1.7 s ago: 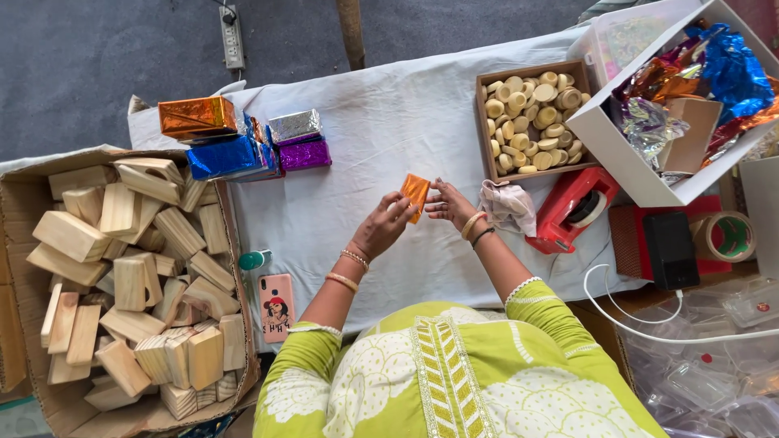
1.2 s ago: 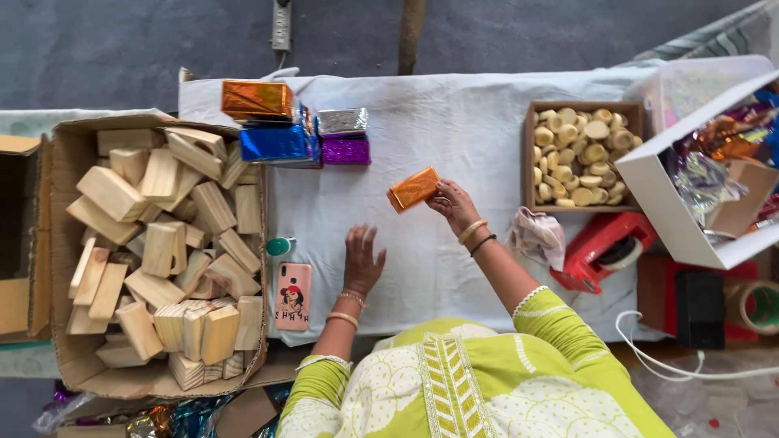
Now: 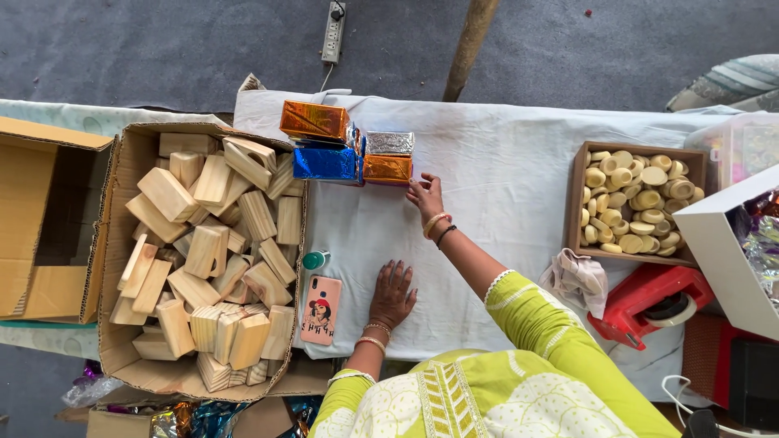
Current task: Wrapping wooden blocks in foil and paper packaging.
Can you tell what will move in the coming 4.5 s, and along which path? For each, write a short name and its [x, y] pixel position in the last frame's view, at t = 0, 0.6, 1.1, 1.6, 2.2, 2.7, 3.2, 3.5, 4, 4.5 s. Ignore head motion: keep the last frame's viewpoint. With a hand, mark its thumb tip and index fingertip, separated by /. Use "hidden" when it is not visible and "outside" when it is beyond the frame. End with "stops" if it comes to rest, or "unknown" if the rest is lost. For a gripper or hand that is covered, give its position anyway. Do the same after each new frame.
orange foil-wrapped block: [387, 169] [384, 167] [383, 167] [384, 139] stops
left hand: [414, 290]/[410, 268] [411, 289]/[407, 266] [412, 286]/[408, 265] [414, 286]/[409, 265] [413, 286]/[410, 264] [414, 287]/[410, 265] [415, 287]/[411, 265] [414, 286]/[410, 265] [407, 252]/[390, 233] [372, 166]/[318, 148]
right hand: [413, 180]/[421, 174] [415, 201]/[421, 177] [396, 184]/[399, 153] [400, 154]/[400, 126] [398, 158]/[398, 127] [398, 160]/[400, 123] [391, 161]/[404, 118] [410, 178]/[422, 150] [505, 305]/[505, 283] [516, 317]/[515, 297]

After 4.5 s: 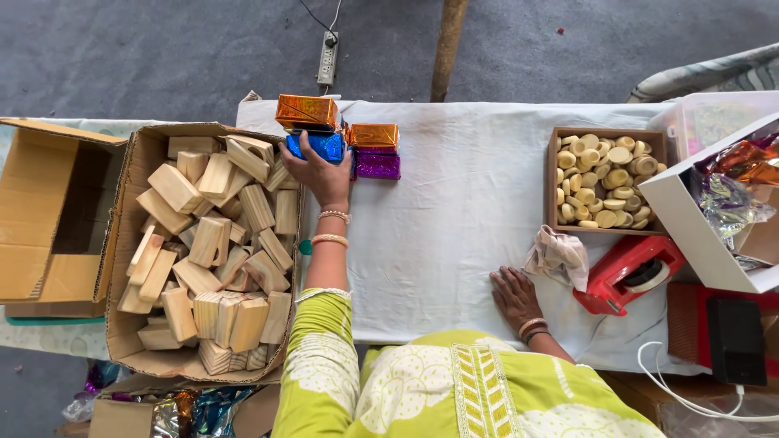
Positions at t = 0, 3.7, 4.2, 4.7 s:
left hand: [351, 151]/[301, 132] [417, 292]/[421, 284] [398, 293]/[402, 284] [276, 291]/[270, 285]

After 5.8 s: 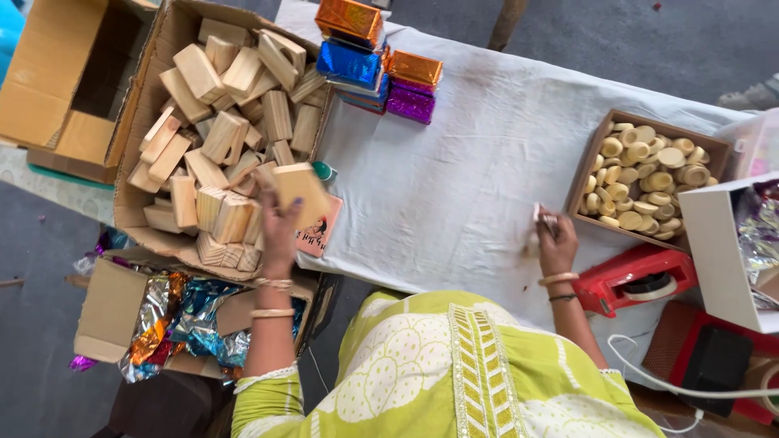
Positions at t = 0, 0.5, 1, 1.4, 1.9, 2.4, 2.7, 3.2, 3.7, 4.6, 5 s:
wooden block with swivel lid: [301, 192] [460, 218] [484, 197] [461, 172] [484, 198] [480, 200] [475, 199] [470, 191] [490, 227] [483, 175] [476, 183]
pale pink cloth: [539, 226] [468, 178] [502, 207] [490, 241] [519, 221] [519, 193] [488, 209] [488, 205] [538, 203] [540, 262] [544, 272]
left hand: [300, 199]/[289, 190] [460, 215]/[454, 189] [493, 211]/[487, 168] [449, 169]/[461, 155] [478, 194]/[490, 179] [470, 185]/[491, 186] [468, 186]/[489, 180] [470, 179]/[487, 176] [498, 216]/[506, 205] [509, 188]/[510, 165] [632, 240]/[653, 224]
right hand: [540, 224]/[543, 215] [474, 181]/[472, 169] [519, 195]/[511, 175] [482, 234]/[497, 219] [498, 210]/[529, 175] [500, 207]/[527, 184] [484, 217]/[490, 186] [469, 233]/[474, 211] [529, 209]/[545, 190] [525, 273]/[544, 250] [530, 275]/[548, 254]

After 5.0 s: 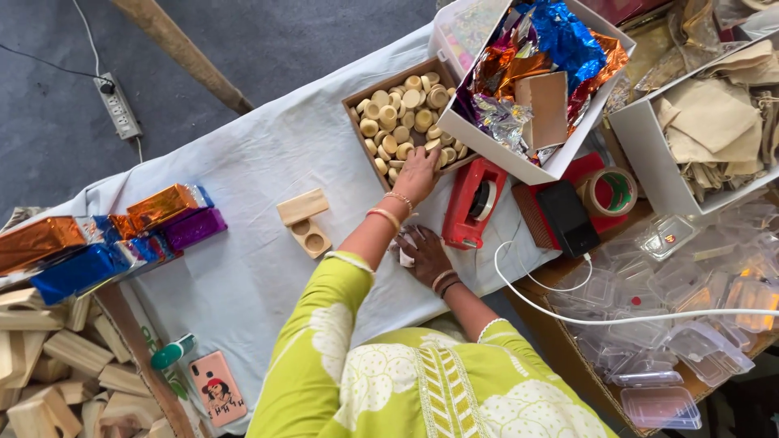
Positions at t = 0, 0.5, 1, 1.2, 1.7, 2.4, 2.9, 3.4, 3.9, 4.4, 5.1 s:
pale pink cloth: [405, 249] [403, 245] [383, 228] [377, 239] [373, 228] [397, 243] [397, 251] [401, 250] [400, 249] stops
small round wooden cap: hidden [422, 167] [397, 194] [386, 205] [357, 234] hidden hidden hidden hidden hidden hidden
left hand: [437, 171]/[438, 149] [430, 173]/[425, 155] [388, 227]/[377, 196] [380, 238]/[365, 208] [371, 239]/[354, 213] [360, 231]/[362, 215] [408, 157]/[417, 148] [428, 155]/[437, 142] [425, 167]/[426, 159] [405, 133]/[392, 107] [396, 109]/[406, 97]
right hand: [402, 257]/[395, 235] [410, 255]/[399, 233] [385, 235]/[378, 218] [377, 243]/[371, 232] [365, 218]/[356, 218] [393, 238]/[392, 229] [393, 247]/[395, 241] [395, 249]/[397, 233] [395, 247]/[397, 234] [396, 247]/[397, 237] [399, 243]/[399, 231]

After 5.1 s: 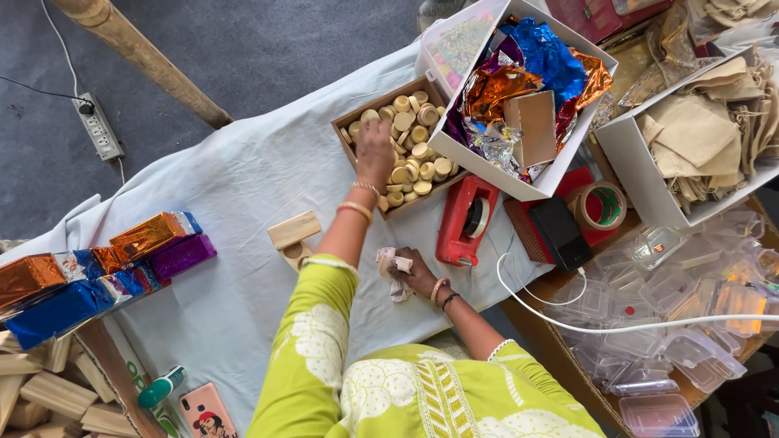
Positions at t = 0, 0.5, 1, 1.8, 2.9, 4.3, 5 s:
pale pink cloth: [393, 270] [395, 271] [394, 264] [369, 293] [395, 239] stops
small round wooden cap: hidden hidden hidden [344, 266] [343, 263] [306, 274] [308, 272]
small round wooden cap: hidden hidden [364, 230] hidden [288, 279] [288, 261] [289, 257]
left hand: [383, 138]/[392, 126] [387, 117]/[389, 109] [367, 214]/[356, 222] [345, 283]/[345, 284] [294, 276]/[283, 269] [296, 266]/[288, 263] [291, 269]/[293, 260]
right hand: [391, 272]/[391, 259] [391, 271]/[391, 257] [392, 269]/[390, 253] [361, 306]/[357, 297] [348, 270]/[337, 257] [307, 287]/[306, 265] [310, 278]/[302, 246]

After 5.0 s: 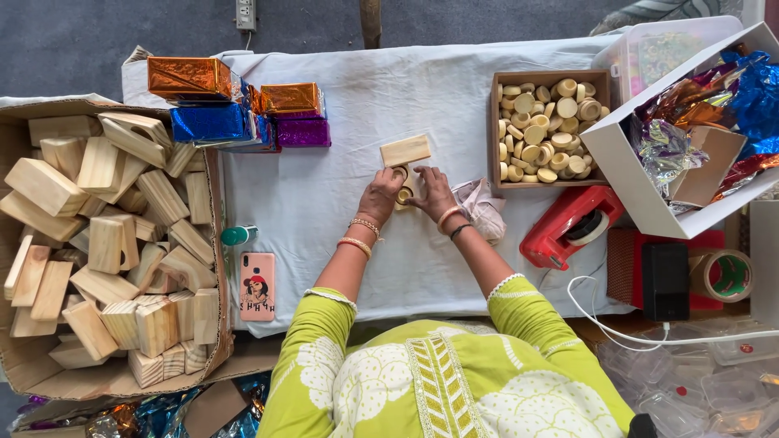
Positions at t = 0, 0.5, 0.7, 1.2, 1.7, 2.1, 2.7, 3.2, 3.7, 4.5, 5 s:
wooden block with swivel lid: [404, 181] [403, 177] [404, 179] [399, 180] [417, 180] [434, 169] stops
flat brown-faced block: [707, 165] [707, 165] [707, 165] [707, 165] [707, 165] [707, 165] [729, 149] [719, 141] outside [765, 153] [768, 154]
orange foil sheet: [691, 107] [691, 107] [691, 107] [691, 107] [691, 107] [691, 107] [703, 106] [700, 97] [702, 102] [700, 95] [653, 124]
left hand: [392, 185]/[399, 178] [414, 207]/[396, 186] [411, 207]/[393, 187] [412, 206]/[392, 171] [433, 210]/[421, 173] [571, 189]/[587, 160] [717, 170]/[740, 135] [720, 150]/[689, 147] [735, 132]/[760, 79] [749, 124]/outside [722, 118]/[730, 105]
right hand: [407, 201]/[415, 169] [416, 147]/[410, 121] [416, 157]/[417, 155] [419, 199]/[419, 179] [523, 224]/[523, 207] [714, 204]/[732, 195] [706, 170]/[756, 158] [688, 166]/outside [764, 154]/outside outside outside

